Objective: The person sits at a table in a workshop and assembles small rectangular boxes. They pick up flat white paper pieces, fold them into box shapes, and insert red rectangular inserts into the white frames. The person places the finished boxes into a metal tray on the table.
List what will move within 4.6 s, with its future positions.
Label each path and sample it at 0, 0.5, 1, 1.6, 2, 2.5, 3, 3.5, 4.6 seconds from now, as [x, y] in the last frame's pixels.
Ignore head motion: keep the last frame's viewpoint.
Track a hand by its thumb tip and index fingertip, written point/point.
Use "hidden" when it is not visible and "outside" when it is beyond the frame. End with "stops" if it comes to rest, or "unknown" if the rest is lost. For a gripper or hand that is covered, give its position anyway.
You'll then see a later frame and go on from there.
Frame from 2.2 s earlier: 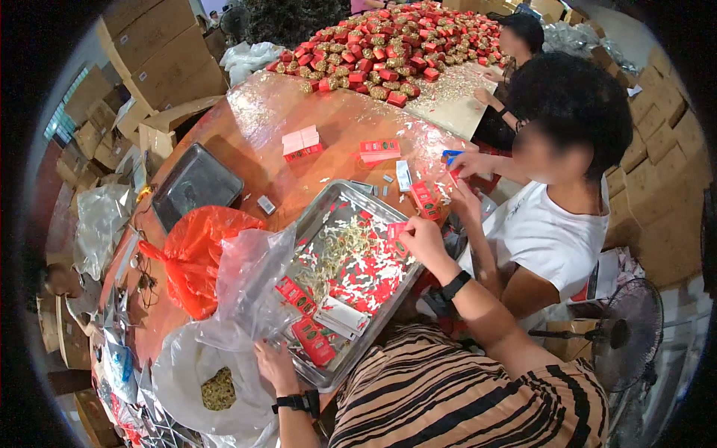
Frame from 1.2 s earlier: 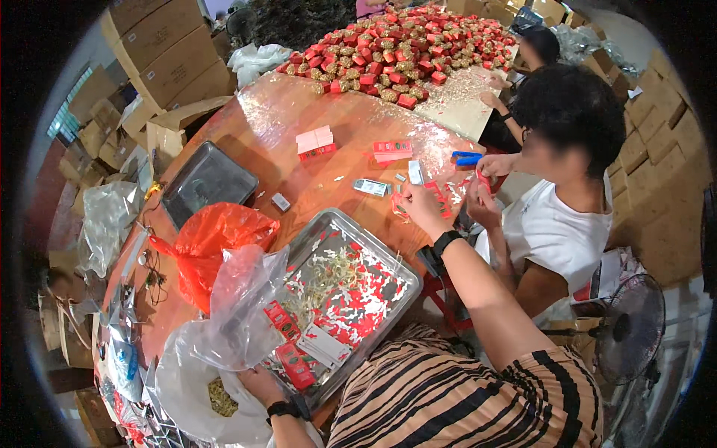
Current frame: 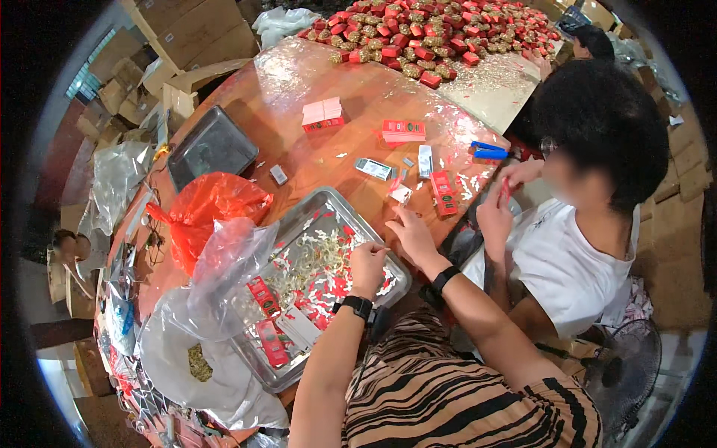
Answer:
red and white paper card: hidden hidden [303, 319] [300, 318] [283, 306] [280, 319] [273, 321] [279, 306] [289, 316]
left hand: [385, 249]/[382, 250] [294, 281]/[298, 276] [242, 326]/[246, 325] [239, 324]/[247, 323] [252, 308]/[259, 309] [267, 314]/[267, 292] [274, 324]/[273, 297] [281, 308]/[280, 300] [288, 320]/[292, 321]
right hand: [399, 230]/[392, 221] [395, 235]/[388, 224] [315, 317]/[327, 300] [309, 308]/[317, 305] [294, 306]/[305, 306] [293, 312]/[295, 310] [284, 325]/[287, 322] [297, 300]/[295, 297] [290, 289]/[289, 283]

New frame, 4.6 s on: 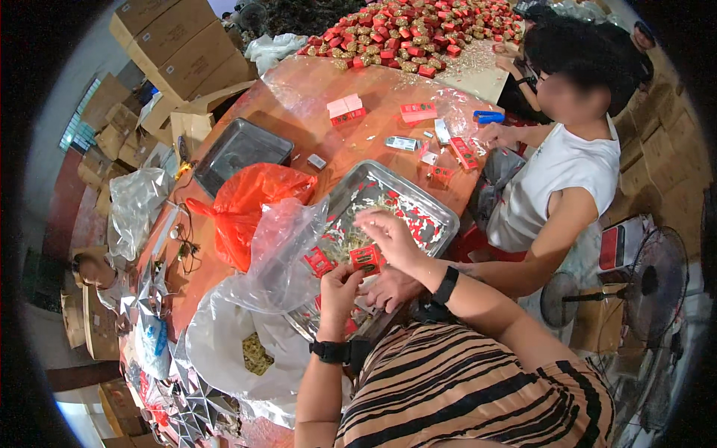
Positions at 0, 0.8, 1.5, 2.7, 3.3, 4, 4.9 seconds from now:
red and white paper card: [365, 260] [395, 188] [409, 156] stops
red and white paper card: hidden hidden [384, 287] [369, 253] [365, 251] [366, 255] [370, 260]
left hand: [361, 272]/[364, 273] [352, 247]/[344, 238] [374, 291]/[378, 278] [375, 270]/[360, 254] [371, 264]/[369, 252] [378, 265]/[361, 253] [363, 254]/[366, 252]
right hand: [363, 233]/[361, 228] [400, 184]/[402, 188] [391, 226]/[396, 225] [396, 227]/[397, 226] [391, 240]/[390, 242] [384, 245]/[375, 233] [384, 270]/[376, 260]

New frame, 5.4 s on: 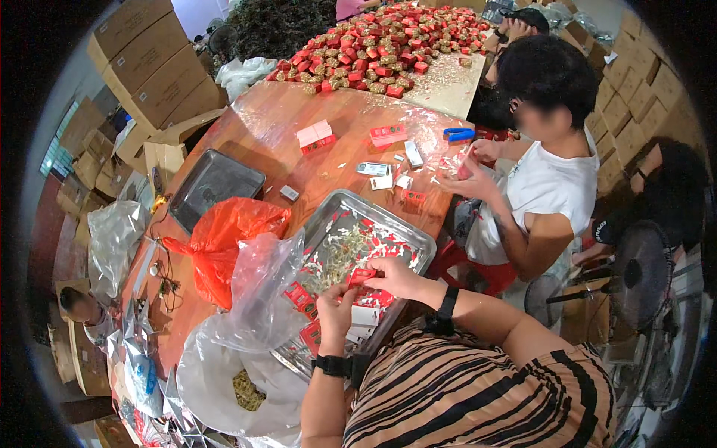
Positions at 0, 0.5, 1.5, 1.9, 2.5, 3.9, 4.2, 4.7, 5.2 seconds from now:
red and white paper card: [362, 277] [401, 186] [404, 181] stops
red and white paper card: hidden hidden [356, 310] [343, 289] [323, 297] [325, 290] [324, 296] [347, 288] [342, 273]
left hand: [353, 290]/[355, 290] [335, 288]/[336, 287] [357, 321]/[349, 303] [350, 307]/[335, 294] [313, 292]/[331, 281] [314, 286]/[334, 281] [321, 291]/[332, 286] [352, 299]/[336, 283] [351, 285]/[334, 276]
right hand: [365, 284]/[365, 277] [388, 207]/[391, 198] [364, 244]/[368, 248] [359, 256]/[361, 259] [345, 279]/[350, 283] [364, 282]/[361, 286] [361, 310]/[353, 311] [357, 286]/[358, 272] [352, 281]/[349, 270]

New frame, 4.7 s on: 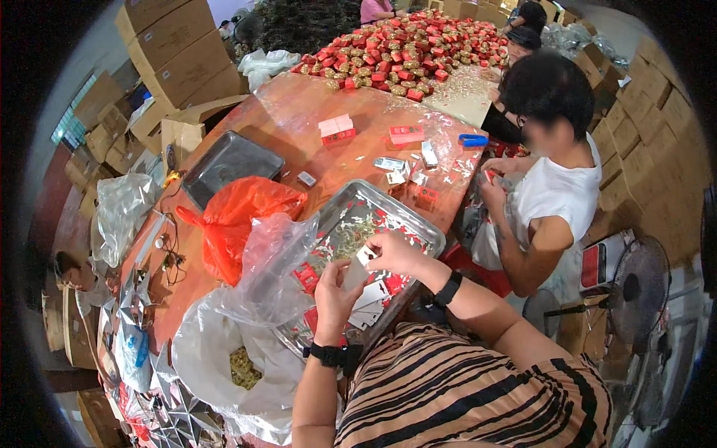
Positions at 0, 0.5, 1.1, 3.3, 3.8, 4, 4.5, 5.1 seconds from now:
red and white paper card: [358, 269] [355, 255] [361, 265] [444, 186] [434, 179] stops
left hand: [361, 282]/[348, 265] [362, 269]/[345, 259] [358, 278]/[348, 261] [308, 301]/[312, 303] [293, 315]/[286, 309] [307, 311]/[307, 306] [322, 311]/[323, 306] [329, 315]/[332, 311]
right hand: [368, 269]/[369, 256] [363, 264]/[361, 254] [371, 271]/[364, 260] [438, 192]/[449, 184] [415, 206]/[412, 202] [367, 303]/[366, 287] [358, 295]/[357, 288] [368, 301]/[370, 299]

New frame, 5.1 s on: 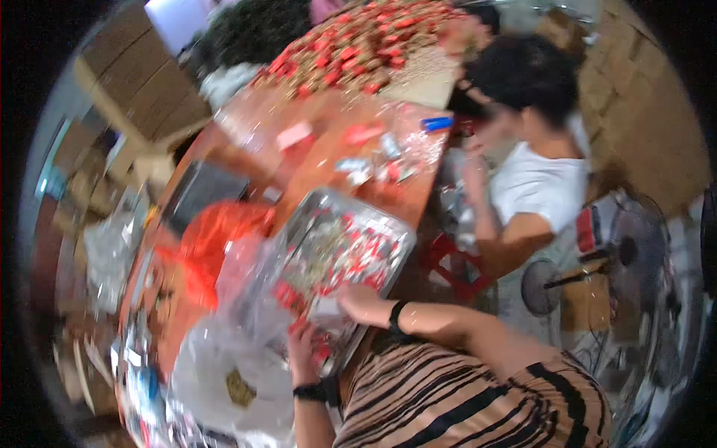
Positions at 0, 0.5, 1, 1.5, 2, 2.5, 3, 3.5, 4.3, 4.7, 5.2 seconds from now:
red and white paper card: [326, 307] [330, 315] [338, 312] [330, 315] [337, 288] [330, 297] [285, 303] [276, 286] [275, 313] stops
left hand: [312, 326]/[315, 321] [313, 330]/[319, 327] [324, 306]/[327, 299] [334, 309]/[332, 299] [333, 285]/[338, 281] [326, 292]/[333, 288] [284, 304]/[289, 299] [273, 289]/[271, 289] [323, 311]/[327, 299] [335, 315]/[335, 301] [336, 316]/[322, 300]
right hand: [349, 306]/[351, 304] [348, 303]/[349, 300] [349, 311]/[346, 308] [360, 237]/[358, 236] [348, 247]/[339, 251] [341, 271]/[325, 262] [344, 263]/[332, 258] [355, 274]/[347, 273] [362, 268]/[348, 258] [368, 274]/[352, 262] [349, 294]/[338, 278]

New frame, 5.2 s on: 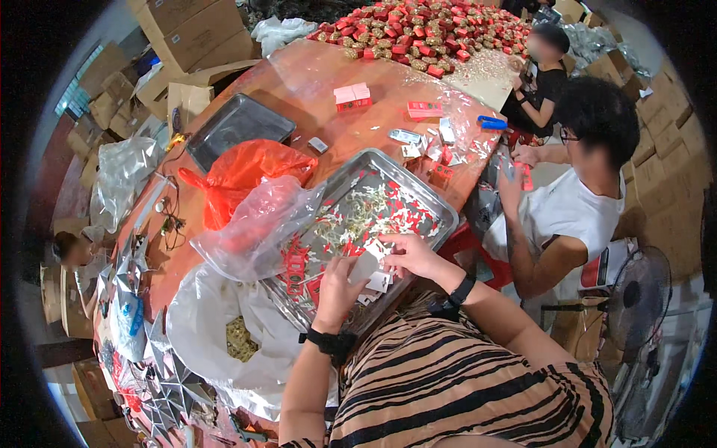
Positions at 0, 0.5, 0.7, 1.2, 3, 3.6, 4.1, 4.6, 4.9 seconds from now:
red and white paper card: [369, 264] [375, 246] [372, 257] [367, 257] [436, 152] stops
left hand: [365, 281]/[356, 261] [369, 264]/[366, 262] [366, 260]/[365, 261] [348, 261]/[355, 256] [340, 267]/[335, 264] [363, 282]/[366, 266] [363, 284]/[368, 270] [363, 283]/[366, 275] [381, 266]/[387, 254]
right hand: [386, 261]/[377, 243] [381, 255]/[379, 231] [377, 263]/[379, 252] [383, 259]/[385, 253] [390, 227]/[392, 228] [402, 221]/[406, 224] [410, 228]/[415, 233] [410, 247]/[413, 251] [395, 255]/[395, 257]

